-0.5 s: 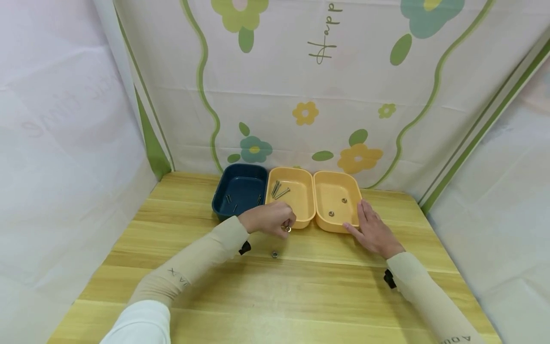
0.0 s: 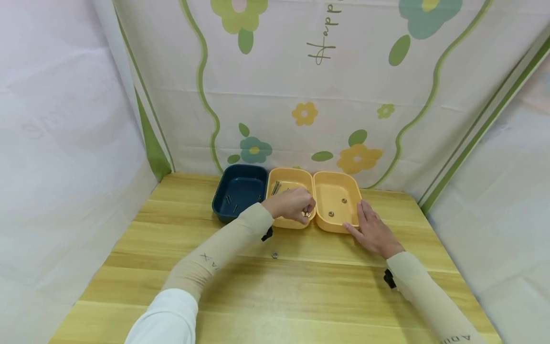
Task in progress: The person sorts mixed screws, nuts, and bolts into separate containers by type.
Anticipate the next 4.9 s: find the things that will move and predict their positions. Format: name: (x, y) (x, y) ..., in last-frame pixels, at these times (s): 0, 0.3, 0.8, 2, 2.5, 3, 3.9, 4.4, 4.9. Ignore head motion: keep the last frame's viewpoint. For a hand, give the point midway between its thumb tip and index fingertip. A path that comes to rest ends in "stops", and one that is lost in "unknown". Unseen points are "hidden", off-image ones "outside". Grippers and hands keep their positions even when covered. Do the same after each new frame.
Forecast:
silver metal nut: (306, 214) (315, 208) (321, 207) (330, 206) stops
silver metal nut: (275, 255) (275, 255) (275, 255) (275, 255) (275, 255) (275, 255) (276, 254) (276, 254) (285, 247)
left hand: (306, 217) (314, 211) (319, 208) (298, 211) (282, 230) (276, 250) (275, 261) (277, 261) (286, 253)

